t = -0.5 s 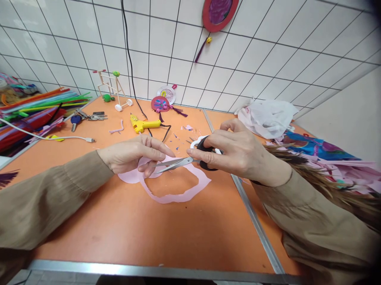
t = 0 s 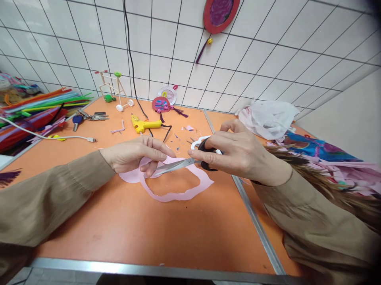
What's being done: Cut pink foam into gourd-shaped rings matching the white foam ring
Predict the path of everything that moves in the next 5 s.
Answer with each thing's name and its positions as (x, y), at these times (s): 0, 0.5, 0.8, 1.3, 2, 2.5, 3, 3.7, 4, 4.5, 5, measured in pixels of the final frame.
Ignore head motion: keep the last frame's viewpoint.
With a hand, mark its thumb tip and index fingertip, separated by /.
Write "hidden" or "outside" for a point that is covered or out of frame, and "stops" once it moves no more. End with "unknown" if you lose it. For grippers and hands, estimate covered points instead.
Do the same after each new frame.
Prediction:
pink foam ring: (176, 179) (176, 179) (175, 177) (176, 179) (176, 179) (176, 177) (175, 177) (176, 178) (173, 182) (175, 177) (168, 173)
large black-handled scissors: (193, 161) (195, 158) (194, 159) (195, 159) (195, 159) (194, 159) (194, 156) (191, 148) (188, 151) (189, 151) (232, 162)
left hand: (169, 159)/(175, 160) (171, 157)/(176, 162) (170, 159)/(176, 162) (170, 159)/(176, 161) (168, 159)/(175, 160) (167, 159)/(176, 160) (168, 158)/(175, 160) (177, 159)/(173, 166) (180, 166)/(175, 171) (184, 165)/(173, 173) (179, 155)/(165, 168)
right hand: (198, 157)/(191, 152) (201, 154)/(194, 150) (203, 149)/(192, 150) (199, 159)/(193, 150) (198, 156)/(193, 151) (200, 154)/(193, 153) (201, 151)/(194, 149) (188, 169)/(178, 153) (183, 172)/(175, 153) (184, 172)/(173, 153) (230, 164)/(221, 165)

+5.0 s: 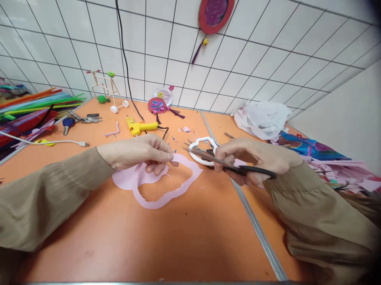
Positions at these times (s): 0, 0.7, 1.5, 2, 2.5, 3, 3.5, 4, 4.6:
pink foam ring: (166, 180) (164, 180) (166, 180) (166, 180) (165, 180) (164, 188) (162, 190) (164, 186) (164, 190)
large black-handled scissors: (232, 167) (218, 168) (218, 169) (216, 169) (217, 170) (220, 175) (219, 176) (200, 169) (189, 190)
left hand: (177, 160)/(162, 175) (175, 158)/(157, 169) (172, 159)/(174, 171) (173, 161)/(174, 173) (172, 164)/(173, 176) (174, 171)/(162, 182) (175, 171)/(153, 176) (170, 168)/(158, 174) (174, 173)/(162, 180)
right hand: (231, 171)/(220, 170) (235, 176)/(214, 180) (231, 178)/(212, 181) (234, 178)/(212, 181) (228, 182)/(212, 183) (232, 185)/(215, 187) (228, 189)/(213, 186) (202, 178)/(193, 167) (199, 204)/(193, 196)

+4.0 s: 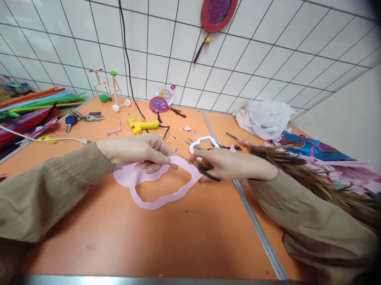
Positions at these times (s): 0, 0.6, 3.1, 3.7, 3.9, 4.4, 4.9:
pink foam ring: (164, 183) (165, 186) (170, 169) (168, 168) (167, 173) (167, 164) (164, 144)
large black-handled scissors: (201, 168) (190, 188) (189, 190) (189, 188) (181, 186) (182, 184) hidden
left hand: (171, 165)/(159, 171) (174, 170)/(163, 177) (174, 160)/(165, 169) (172, 155)/(162, 164) (173, 155)/(165, 163) (171, 143)/(162, 157) (164, 126)/(151, 141)
right hand: (202, 176)/(194, 165) (199, 202)/(194, 194) (209, 169)/(212, 188) (196, 181)/(201, 182) (195, 192)/(189, 186) (191, 189)/(188, 188) unknown

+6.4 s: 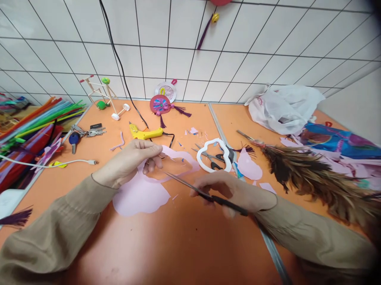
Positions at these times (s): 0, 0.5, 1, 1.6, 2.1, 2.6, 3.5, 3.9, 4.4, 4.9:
pink foam ring: (169, 165) (168, 169) (169, 169) (169, 169) (169, 170) (170, 163) (165, 165) (168, 175) (178, 175) (181, 173)
large black-handled scissors: (206, 196) (205, 182) (204, 181) (203, 182) (203, 183) (207, 179) (214, 187) (196, 156) (193, 159) (195, 157)
left hand: (163, 147)/(161, 162) (163, 147)/(161, 161) (164, 148)/(163, 162) (165, 150)/(163, 164) (164, 151)/(161, 166) (161, 147)/(163, 156) (157, 144)/(158, 155) (167, 152)/(166, 164) (172, 143)/(170, 161) (170, 141)/(173, 154)
right hand: (220, 224)/(192, 197) (211, 194)/(196, 190) (208, 193)/(196, 189) (206, 194)/(193, 190) (206, 195)/(194, 191) (208, 195)/(197, 189) (228, 205)/(206, 194) (192, 170)/(190, 155) (187, 169)/(186, 161) (189, 167)/(189, 161)

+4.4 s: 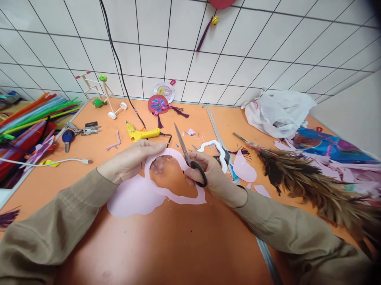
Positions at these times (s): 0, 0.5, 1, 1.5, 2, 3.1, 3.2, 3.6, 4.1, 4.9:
pink foam ring: (174, 176) (177, 174) (167, 167) (167, 174) (172, 169) (180, 172) (176, 167) (175, 151) (172, 153) (174, 158)
large black-handled scissors: (189, 160) (192, 159) (191, 161) (191, 159) (199, 150) (204, 151) (216, 152) (199, 178) (194, 178) (189, 180)
left hand: (169, 144)/(166, 162) (167, 142)/(170, 155) (165, 153)/(156, 162) (170, 158)/(166, 166) (169, 162)/(164, 169) (169, 175)/(170, 176) (168, 172)/(167, 174) (168, 157)/(164, 158) (167, 155)/(163, 158) (173, 157)/(168, 167)
right hand: (184, 170)/(183, 162) (186, 168)/(185, 162) (196, 172)/(184, 165) (197, 172)/(183, 165) (194, 159)/(191, 151) (195, 164)/(198, 150) (203, 165)/(204, 149) (200, 189)/(191, 183) (192, 186)/(182, 179) (189, 189)/(179, 182)

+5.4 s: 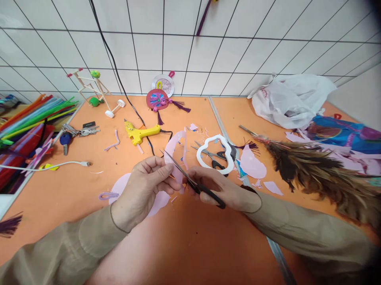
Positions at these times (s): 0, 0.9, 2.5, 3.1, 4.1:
pink foam ring: (176, 160) (178, 163) (194, 170) (195, 174) (194, 175)
right hand: (200, 197)/(186, 189) (198, 197)/(184, 189) (190, 193)/(189, 190) (189, 196)/(189, 192) (187, 192)/(190, 194)

